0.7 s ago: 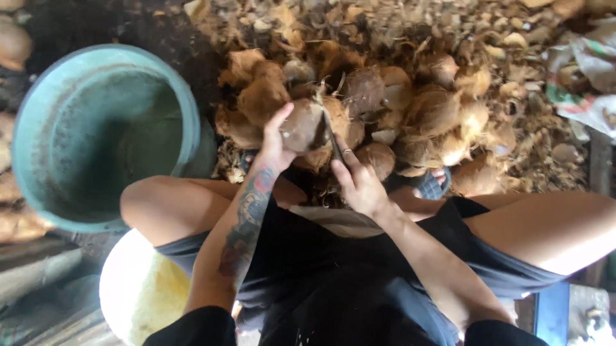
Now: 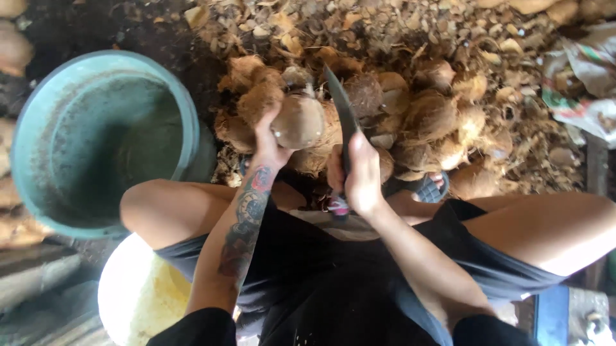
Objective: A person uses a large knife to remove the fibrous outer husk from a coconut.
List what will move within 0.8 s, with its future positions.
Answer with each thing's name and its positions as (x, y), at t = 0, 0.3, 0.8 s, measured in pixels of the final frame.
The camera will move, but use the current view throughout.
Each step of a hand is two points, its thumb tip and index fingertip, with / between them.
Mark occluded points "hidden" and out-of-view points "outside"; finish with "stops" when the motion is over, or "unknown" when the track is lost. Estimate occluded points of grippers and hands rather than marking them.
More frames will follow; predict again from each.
smooth brown dehusked coconut: (297, 121) (297, 123) (279, 114)
large knife with dark blade: (346, 133) (334, 147) (346, 158)
left hand: (279, 101)/(287, 106) (281, 106)/(289, 107) (259, 95)/(273, 91)
right hand: (366, 133)/(339, 180) (333, 177)/(331, 135) (335, 168)/(331, 131)

